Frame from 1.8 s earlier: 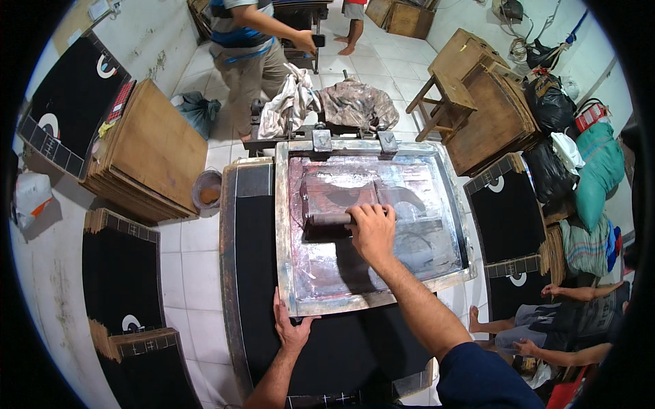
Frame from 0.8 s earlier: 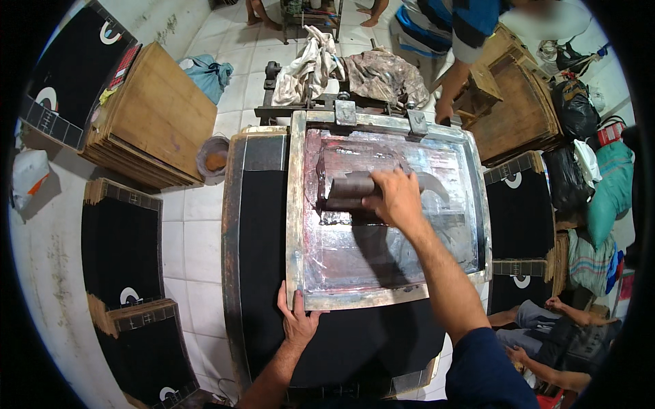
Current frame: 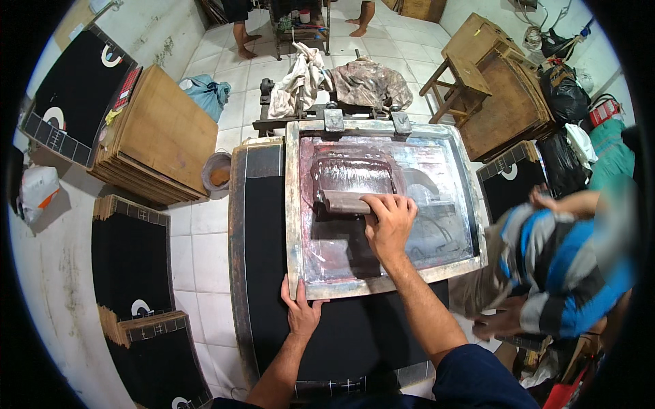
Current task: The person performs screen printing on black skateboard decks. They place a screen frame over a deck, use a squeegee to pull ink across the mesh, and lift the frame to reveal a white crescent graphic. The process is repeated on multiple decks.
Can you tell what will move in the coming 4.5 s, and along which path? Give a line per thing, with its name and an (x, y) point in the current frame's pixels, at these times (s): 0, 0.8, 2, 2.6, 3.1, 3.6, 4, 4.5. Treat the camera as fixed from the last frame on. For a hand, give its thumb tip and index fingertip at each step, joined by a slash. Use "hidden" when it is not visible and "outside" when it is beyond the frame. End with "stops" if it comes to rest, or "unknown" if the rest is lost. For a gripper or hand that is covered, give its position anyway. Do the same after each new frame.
dark ink squeegee: (360, 202) (427, 23) outside outside outside outside outside hidden
hinged screen printing frame: (381, 207) (442, 124) (443, 76) (439, 77) (437, 70) (442, 82) (444, 67) (422, 48)
board with black fabric and white crescent: (159, 368) (159, 368) (223, 295) (299, 322) (306, 268) (346, 287) stops
left hand: (328, 297)/(300, 280) (224, 272)/(203, 261) (198, 341)/(196, 341) (366, 392)/(348, 376) (218, 370)/(232, 372) (270, 368)/(247, 359) (260, 378)/(235, 370) (263, 381)/(238, 373)
right hand: (370, 216)/(366, 198) (456, 57)/(461, 21) (435, 2)/outside outside outside outside outside outside

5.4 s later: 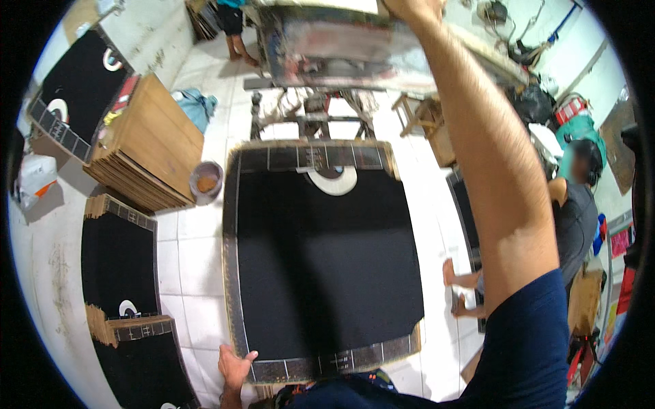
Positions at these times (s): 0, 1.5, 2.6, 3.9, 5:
dark ink squeegee: hidden (320, 147) (331, 154) (326, 157) (333, 189)
hinged screen printing frame: (379, 46) (351, 197) (352, 198) (350, 197) (353, 191)
left hand: (256, 354)/(228, 349) (307, 278)/(274, 252) (298, 281)/(266, 254) (310, 278)/(275, 252) (310, 271)/(284, 256)
right hand: outside (321, 150)/(322, 139) (332, 160)/(332, 150) (324, 166)/(328, 156) (336, 195)/(335, 181)

